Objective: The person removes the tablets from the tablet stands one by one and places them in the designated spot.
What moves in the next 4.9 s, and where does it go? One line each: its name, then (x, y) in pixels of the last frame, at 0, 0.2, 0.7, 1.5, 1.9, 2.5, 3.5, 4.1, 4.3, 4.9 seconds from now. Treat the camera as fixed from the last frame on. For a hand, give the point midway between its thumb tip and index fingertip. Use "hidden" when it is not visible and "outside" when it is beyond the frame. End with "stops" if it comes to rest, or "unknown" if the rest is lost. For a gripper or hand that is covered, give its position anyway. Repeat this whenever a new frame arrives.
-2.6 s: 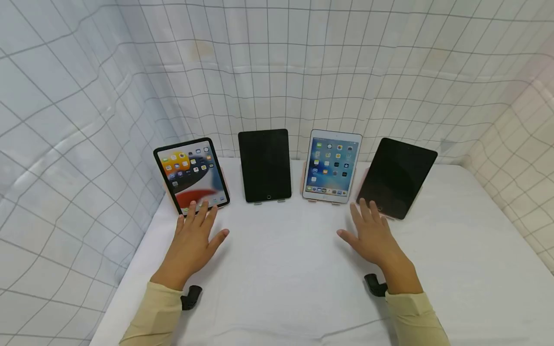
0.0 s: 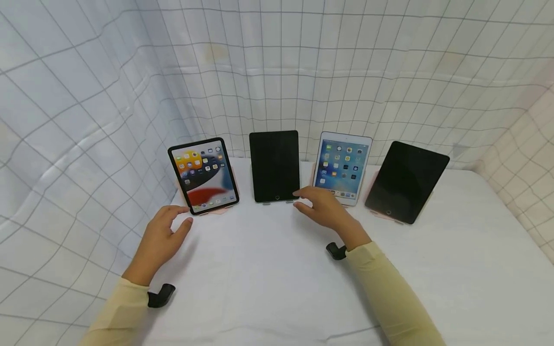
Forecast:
left hand: (181, 214) (181, 212) (180, 206) (173, 192) (174, 186) (170, 182) (167, 174) stops
right hand: (285, 201) (277, 202) (260, 200) (243, 195) (234, 191) (225, 179) (220, 160) stops

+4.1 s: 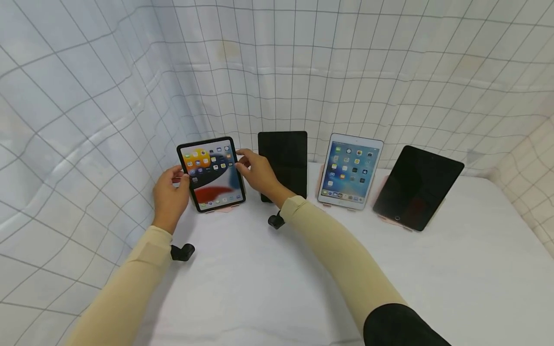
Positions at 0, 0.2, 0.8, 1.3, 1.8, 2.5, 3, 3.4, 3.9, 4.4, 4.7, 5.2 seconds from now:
black-framed tablet with colorful screen: (211, 174) (211, 175) (211, 177) (212, 181) (212, 190) (212, 208) (213, 222) (213, 231) (210, 243) (205, 250) (202, 252) (204, 254)
left hand: (175, 169) (174, 170) (174, 173) (174, 172) (173, 180) (174, 192) (175, 208) (178, 216) (179, 226) (175, 231) stops
right hand: (228, 158) (227, 158) (229, 161) (232, 165) (232, 175) (231, 192) (231, 203) (231, 211) (230, 224) (226, 231) (224, 233) (227, 237)

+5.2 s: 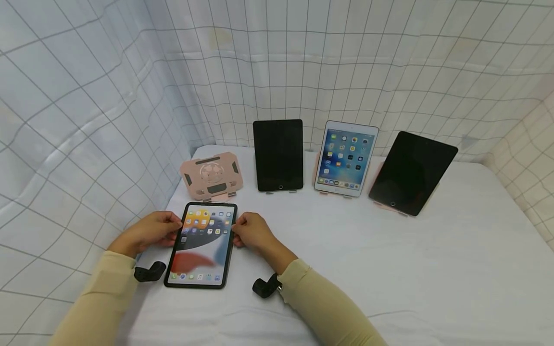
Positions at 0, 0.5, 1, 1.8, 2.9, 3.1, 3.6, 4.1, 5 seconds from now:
left hand: (174, 227) (174, 231) (174, 231) (181, 214) (238, 162) (241, 157) (244, 144) stops
right hand: (225, 228) (227, 232) (228, 232) (236, 216) (293, 147) (295, 141) stops

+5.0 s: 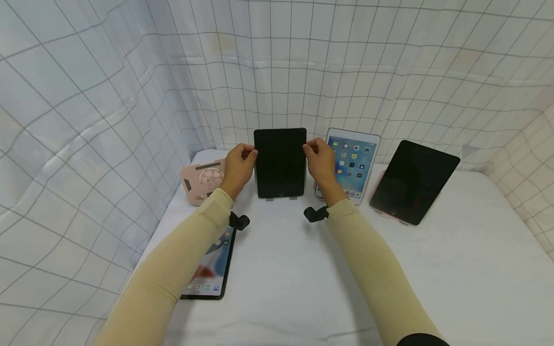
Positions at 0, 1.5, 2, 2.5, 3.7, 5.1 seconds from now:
black tablet with dark screen: (280, 163) (278, 194) (275, 213) (271, 226) (261, 245) (260, 253)
left hand: (247, 150) (240, 179) (238, 195) (235, 207) (229, 222) (228, 231)
right hand: (297, 145) (298, 174) (296, 191) (291, 204) (281, 222) (279, 231)

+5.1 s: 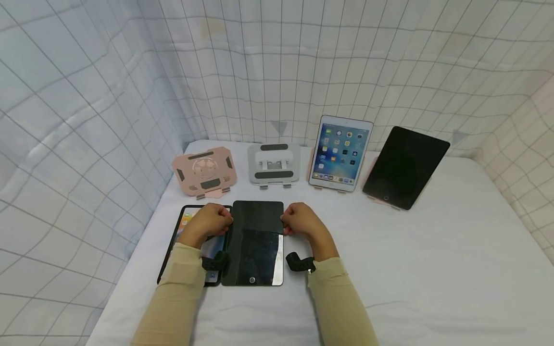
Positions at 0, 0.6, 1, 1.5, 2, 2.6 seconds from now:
left hand: (222, 221) (222, 221) (222, 221) (222, 220) (231, 208) (268, 190)
right hand: (274, 220) (275, 220) (274, 220) (275, 220) (287, 206) (320, 187)

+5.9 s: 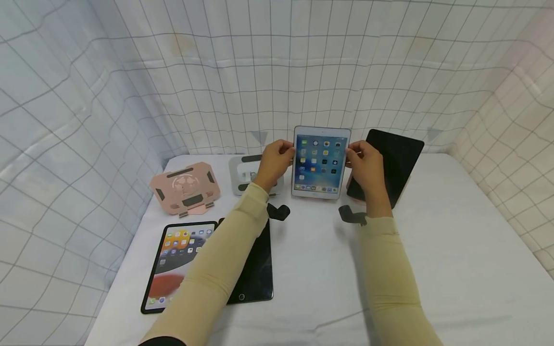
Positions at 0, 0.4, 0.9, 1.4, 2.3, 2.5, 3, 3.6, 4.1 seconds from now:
white tablet with blue screen: (320, 162) (316, 172) (313, 181) (305, 198) (299, 221) (298, 228) (301, 234) (301, 245) (301, 250)
left hand: (285, 148) (280, 157) (276, 165) (267, 182) (261, 204) (262, 209) (263, 216) (263, 228) (262, 233)
right hand: (339, 149) (335, 157) (333, 165) (324, 178) (316, 198) (314, 203) (314, 209) (312, 220) (312, 227)

